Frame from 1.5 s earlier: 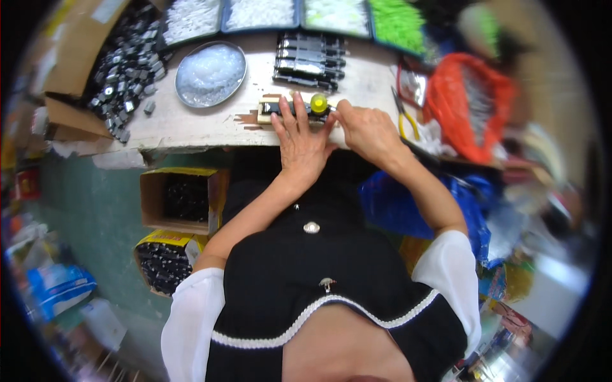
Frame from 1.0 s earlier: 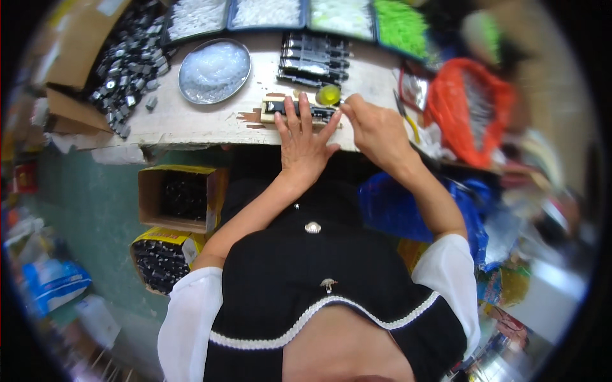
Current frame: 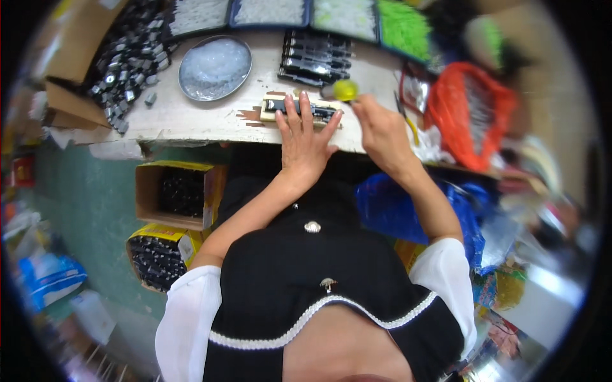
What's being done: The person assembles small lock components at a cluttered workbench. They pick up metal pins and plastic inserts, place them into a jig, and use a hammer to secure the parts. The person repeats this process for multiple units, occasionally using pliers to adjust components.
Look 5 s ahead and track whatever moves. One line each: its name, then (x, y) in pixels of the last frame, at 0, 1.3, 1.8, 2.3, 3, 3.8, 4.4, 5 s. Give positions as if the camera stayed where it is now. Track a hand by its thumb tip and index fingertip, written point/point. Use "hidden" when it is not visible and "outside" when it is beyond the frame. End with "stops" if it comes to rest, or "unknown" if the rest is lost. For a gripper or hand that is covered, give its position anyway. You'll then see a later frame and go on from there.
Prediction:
small hammer with yellow tip: (358, 103) (345, 116) (387, 120) (383, 128) (386, 122) (392, 132) stops
yellow-handled pliers: (406, 120) (406, 120) (406, 120) (406, 120) (406, 120) (405, 117) (349, 143) (324, 140)
assembled black lock unit: (299, 109) (299, 109) (310, 113) (315, 98) (326, 112) (320, 133) (308, 144) (297, 137)
left hand: (333, 148)/(340, 115) (333, 151)/(340, 114) (286, 117)/(305, 104) (295, 100)/(302, 92) (311, 123)/(321, 101) (312, 118)/(320, 108) (284, 105)/(307, 108) (279, 106)/(289, 98)
right hand: (353, 110)/(359, 108) (345, 115)/(356, 117) (383, 118)/(388, 123) (377, 125)/(381, 131) (381, 121)/(383, 113) (399, 117)/(404, 112) (338, 147)/(348, 122) (316, 149)/(322, 141)

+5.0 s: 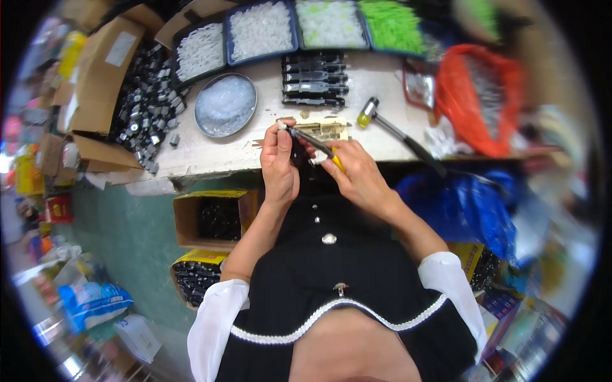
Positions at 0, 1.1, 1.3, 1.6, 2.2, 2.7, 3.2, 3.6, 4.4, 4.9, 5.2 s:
yellow-handled pliers: (329, 155) (322, 148) (321, 147) (314, 147) (327, 149) (328, 153) (323, 154) (318, 147) (318, 154) (344, 149) (383, 130)
assembled black lock unit: (298, 158) (297, 157) (294, 156) (290, 155) (283, 159) (283, 155) (280, 147) (274, 137) (276, 175) (245, 201) hidden
left hand: (282, 132)/(291, 122) (278, 122)/(291, 122) (276, 118)/(290, 120) (269, 121)/(283, 121) (259, 125)/(281, 124) (284, 138)/(290, 124) (291, 135)/(291, 122) (289, 126)/(294, 120) (268, 144)/(287, 154) (239, 191)/(239, 190) (235, 220)/(225, 215)
right hand: (326, 164)/(332, 155) (325, 160)/(329, 155) (329, 159)/(330, 154) (321, 158)/(324, 155) (319, 159)/(326, 152) (324, 163)/(334, 157) (321, 163)/(331, 156) (319, 159)/(328, 153) (321, 165)/(330, 156) (357, 150)/(361, 141) (392, 130)/(398, 126)

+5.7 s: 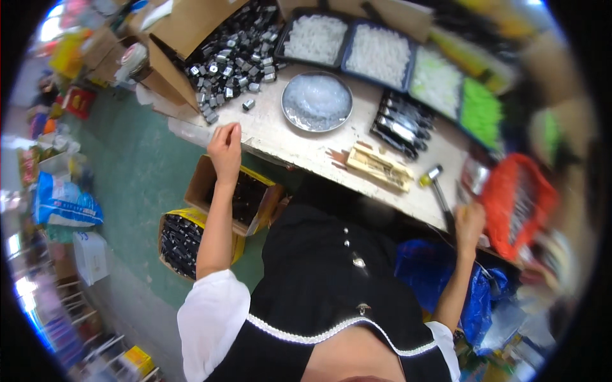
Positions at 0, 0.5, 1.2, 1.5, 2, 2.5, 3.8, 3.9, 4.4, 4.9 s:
black plastic lock housing: hidden hidden hidden outside (439, 86) (391, 169) (383, 165) (383, 165) (392, 170) (392, 170)
small silver metal block: (249, 105) (246, 104) (247, 108) (247, 109) (243, 107) (251, 113) (360, 155) (359, 154) (365, 156) (365, 156)
left hand: (238, 128)/(237, 125) (252, 108)/(245, 101) (256, 113)/(248, 107) (257, 113)/(249, 106) (249, 112)/(245, 102) (245, 113)/(251, 106) (358, 151)/(356, 147) (357, 151)/(355, 147) (365, 67)/(358, 63) (370, 54)/(364, 53)
right hand: (461, 207)/(467, 210) (467, 199)/(471, 198) outside outside (434, 80)/(432, 70) (367, 174)/(369, 153) (390, 165)/(390, 160) (392, 165)/(391, 160) (466, 173)/(468, 168) (472, 155)/(473, 153)

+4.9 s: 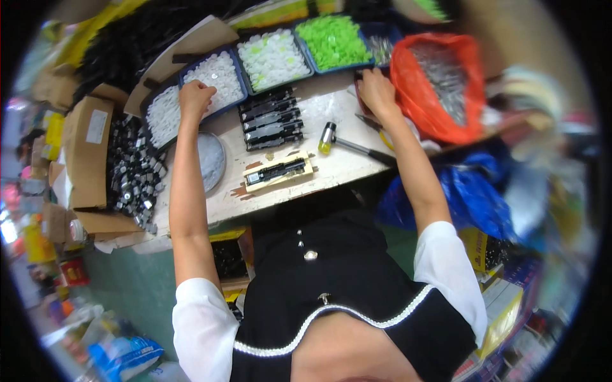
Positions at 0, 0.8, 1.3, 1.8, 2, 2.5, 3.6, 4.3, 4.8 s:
white plastic insert: (209, 94) (230, 125) (246, 149) (271, 170) (320, 207) (312, 209) (278, 180) (276, 184) (275, 186)
small metal spring: hidden hidden hidden (364, 94) (312, 122) (337, 90) (281, 170) (274, 179) (273, 181)
left hand: (211, 89)/(208, 92) (225, 127)/(227, 118) (240, 150)/(246, 145) (269, 173)/(274, 162) (319, 210)/(325, 204) (312, 212)/(318, 208) (279, 185)/(275, 168) stops
right hand: (365, 81)/(365, 78) (377, 78)/(376, 75) (368, 78)/(366, 76) (368, 94)/(364, 93) (313, 126)/(311, 123) (342, 95)/(339, 91) (286, 168)/(285, 166) (279, 177)/(279, 172) (278, 180)/(279, 177)

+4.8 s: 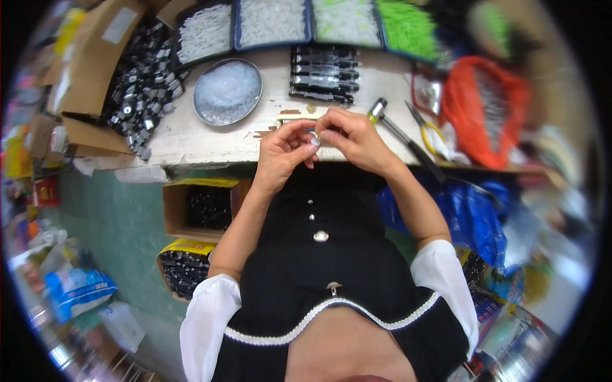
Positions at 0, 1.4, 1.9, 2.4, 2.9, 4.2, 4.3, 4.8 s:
white plastic insert: (315, 140) (298, 118) hidden hidden hidden hidden hidden hidden
small metal spring: (316, 135) (302, 120) hidden hidden hidden hidden hidden hidden
whitish plastic insert: hidden hidden hidden hidden (324, 16) (335, 14) (339, 35) (325, 117)
small metal pin: hidden hidden hidden hidden hidden (417, 83) (409, 78) (330, 110)
left hand: (316, 146)/(314, 123) (295, 123)/(295, 114) (327, 54)/(320, 50) (326, 25)/(325, 24) (322, 21)/(327, 18) (337, 19)/(336, 16) (340, 36)/(340, 33) (319, 122)/(326, 108)
right hand: (323, 135)/(324, 132) (310, 123)/(309, 119) (430, 98)/(429, 92) (429, 97)/(425, 93) (430, 92)/(428, 85) (419, 87)/(416, 83) (411, 81)/(408, 77) (336, 106)/(334, 104)

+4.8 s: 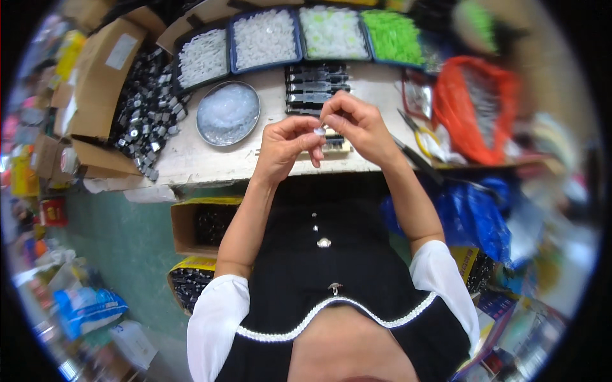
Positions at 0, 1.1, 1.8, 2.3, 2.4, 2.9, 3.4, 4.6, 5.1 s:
whitish plastic insert: (318, 132) (303, 139) (308, 141) hidden hidden hidden hidden hidden hidden
small metal pin: (323, 125) (310, 139) (311, 141) hidden hidden hidden hidden hidden hidden
left hand: (314, 137)/(319, 123) (300, 150)/(298, 134) (305, 146)/(304, 136) (385, 78)/(379, 72) (399, 67)/(397, 61) (389, 48)/(389, 47) (390, 29)/(389, 27) (326, 138)/(334, 126) (320, 135)/(322, 128)
right hand: (328, 121)/(326, 119) (318, 141)/(318, 135) (321, 146)/(313, 139) (416, 105)/(417, 102) (420, 106)/(423, 102) (419, 103)/(417, 101) (424, 97)/(424, 94) (331, 119)/(329, 115) (327, 123)/(323, 117)

